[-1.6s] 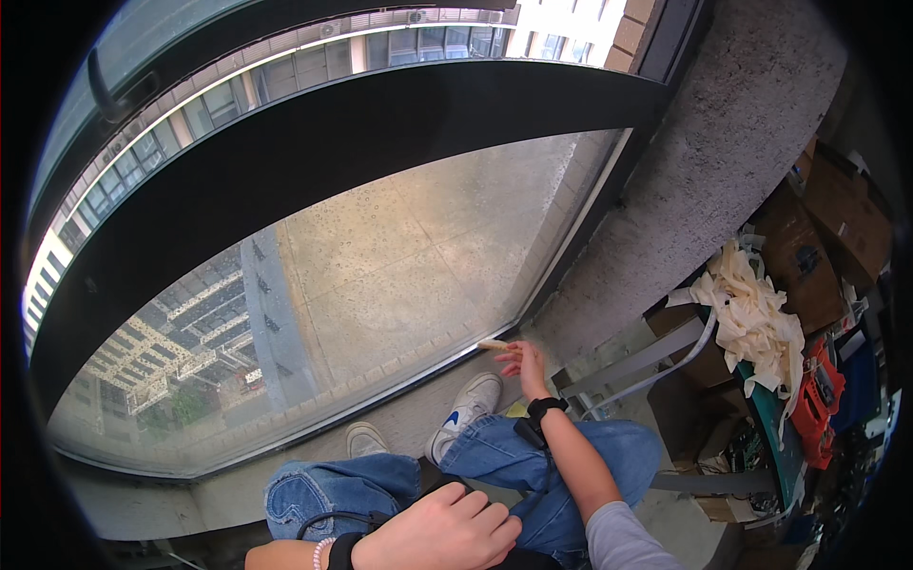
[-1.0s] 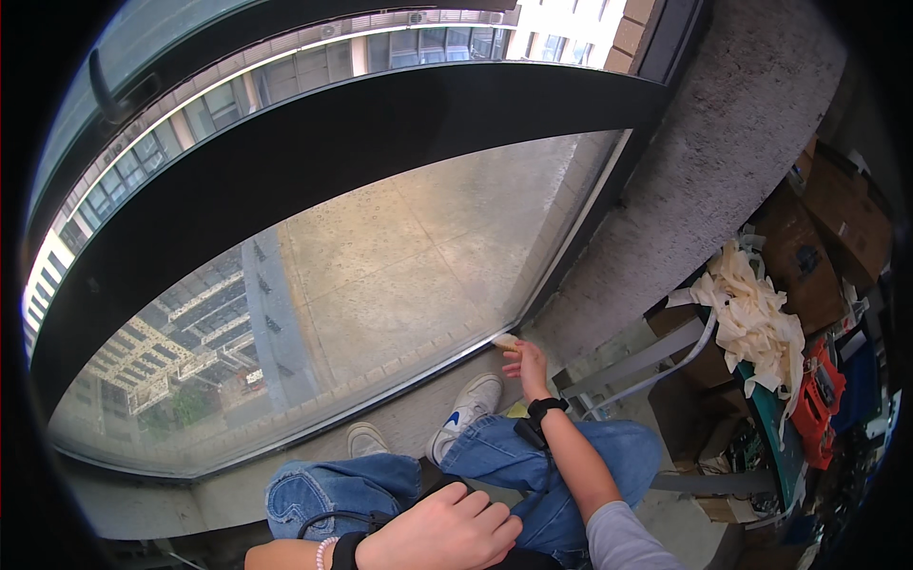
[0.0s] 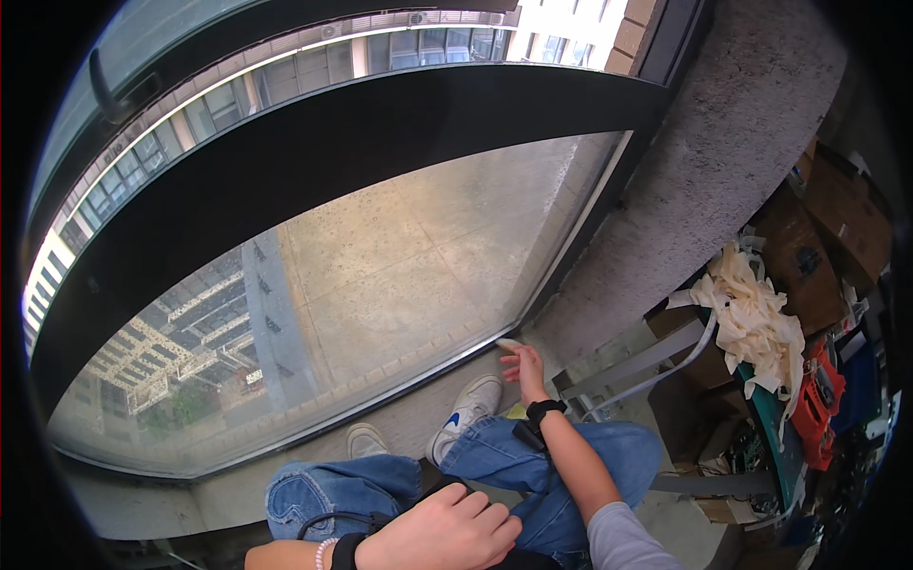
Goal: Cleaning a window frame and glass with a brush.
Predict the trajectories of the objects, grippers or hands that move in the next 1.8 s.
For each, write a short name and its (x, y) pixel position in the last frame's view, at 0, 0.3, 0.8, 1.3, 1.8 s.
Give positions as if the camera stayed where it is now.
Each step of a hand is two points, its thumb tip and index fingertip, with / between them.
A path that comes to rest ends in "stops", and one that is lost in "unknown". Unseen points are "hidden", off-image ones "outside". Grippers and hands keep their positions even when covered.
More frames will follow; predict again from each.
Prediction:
wooden-handled brush: (509, 345) (457, 371) (459, 378) (463, 365) (467, 362)
right hand: (519, 345)/(507, 350) (492, 356)/(483, 364) (495, 356)/(486, 363) (503, 344)/(489, 357) (516, 336)/(494, 353)

